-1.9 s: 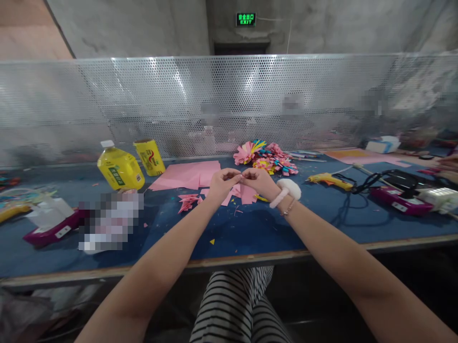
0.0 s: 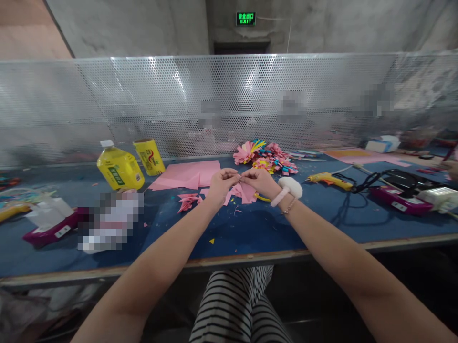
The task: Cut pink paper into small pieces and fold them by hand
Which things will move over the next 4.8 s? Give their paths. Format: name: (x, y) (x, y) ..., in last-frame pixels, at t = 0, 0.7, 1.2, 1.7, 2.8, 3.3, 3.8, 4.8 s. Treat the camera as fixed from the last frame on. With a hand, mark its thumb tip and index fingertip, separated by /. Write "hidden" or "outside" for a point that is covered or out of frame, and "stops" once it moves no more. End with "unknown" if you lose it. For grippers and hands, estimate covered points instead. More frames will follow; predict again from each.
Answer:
folded pink paper sheet: (240, 180) (238, 179) (239, 179) (238, 179) (248, 181) stops
left hand: (240, 177)/(236, 173) (237, 174)/(232, 172) (238, 173)/(238, 175) (238, 174)/(237, 176) (250, 187)/(245, 188) (250, 190)/(246, 189) (252, 193)/(245, 188) (251, 194)/(246, 187)
right hand: (240, 179)/(239, 181) (238, 181)/(237, 183) (240, 179)/(240, 180) (238, 181)/(239, 183) (247, 172)/(251, 170) (247, 172)/(251, 169) (248, 171)/(253, 167) (249, 169)/(254, 165)

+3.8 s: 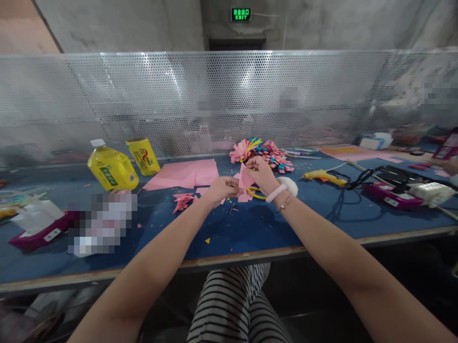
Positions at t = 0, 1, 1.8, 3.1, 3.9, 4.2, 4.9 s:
folded pink paper sheet: (244, 178) (246, 177) (250, 173) (234, 170) (232, 174) stops
left hand: (247, 192)/(241, 187) (246, 193)/(242, 185) (246, 194)/(242, 186) (237, 175)/(231, 177) (232, 171)/(229, 177) (222, 163)/(223, 170) (225, 168)/(226, 177)
right hand: (244, 169)/(248, 166) (245, 168)/(249, 164) (252, 161)/(258, 158) (239, 176)/(240, 167) (237, 172)/(241, 174) (239, 172)/(242, 175) (234, 178)/(241, 180)

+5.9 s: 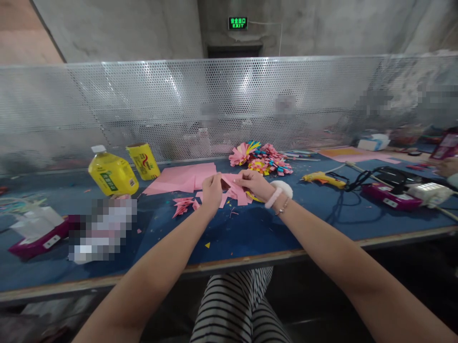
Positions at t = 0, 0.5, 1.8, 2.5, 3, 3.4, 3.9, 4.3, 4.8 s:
folded pink paper sheet: (229, 180) (234, 176) (235, 174) (239, 185) (229, 176) (233, 178) (226, 178) (223, 180) (223, 173)
yellow-handled scissors: (251, 195) (251, 195) (251, 195) (251, 195) (251, 195) (251, 195) (251, 189) (251, 188) (244, 172)
left hand: (220, 174)/(227, 183) (229, 172)/(230, 180) (245, 189)/(241, 193) (238, 178)/(233, 182) (223, 167)/(229, 175) (236, 185)/(234, 174) (229, 180)/(228, 174) (224, 173)/(224, 174) (226, 171)/(225, 180)
right hand: (234, 181)/(242, 184) (237, 177)/(245, 179) (236, 178)/(243, 180) (239, 183)/(238, 180) (239, 176)/(240, 176) (241, 176)/(241, 163) (249, 192)/(252, 186) (252, 193)/(260, 185) (239, 176)/(241, 178)

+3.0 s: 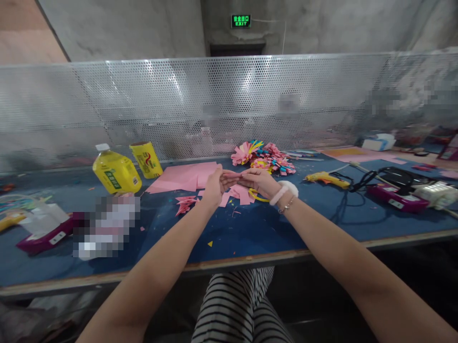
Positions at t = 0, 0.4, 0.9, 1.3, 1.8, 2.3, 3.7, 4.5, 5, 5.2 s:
yellow-handled scissors: (253, 192) (253, 192) (254, 189) (254, 187) (247, 171) (239, 177) (254, 167) stops
left hand: (226, 166)/(232, 174) (238, 185)/(237, 173) (232, 179)/(230, 173) (226, 172)/(227, 173) (229, 170)/(227, 179) (227, 167)/(224, 172) (240, 177)/(240, 178) (239, 180)/(238, 181) (234, 172)/(229, 178) (231, 170)/(226, 177)
right hand: (242, 175)/(242, 175) (244, 175)/(244, 162) (251, 192)/(254, 186) (254, 193)/(263, 184) (241, 175)/(243, 177) (236, 181)/(237, 188) (238, 175)/(247, 173) stops

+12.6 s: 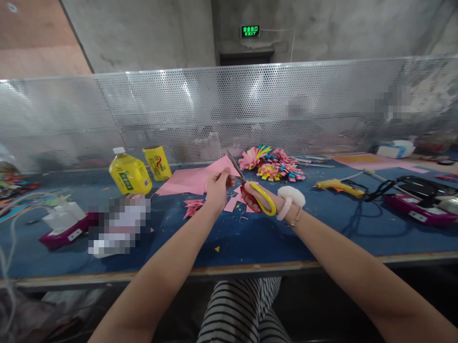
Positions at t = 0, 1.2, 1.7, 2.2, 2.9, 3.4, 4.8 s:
left hand: (230, 167)/(231, 175) (233, 169)/(234, 177) (235, 171)/(236, 179) (235, 171)/(236, 178) (237, 172)/(238, 180) (239, 172)/(239, 181) (235, 172)/(233, 177)

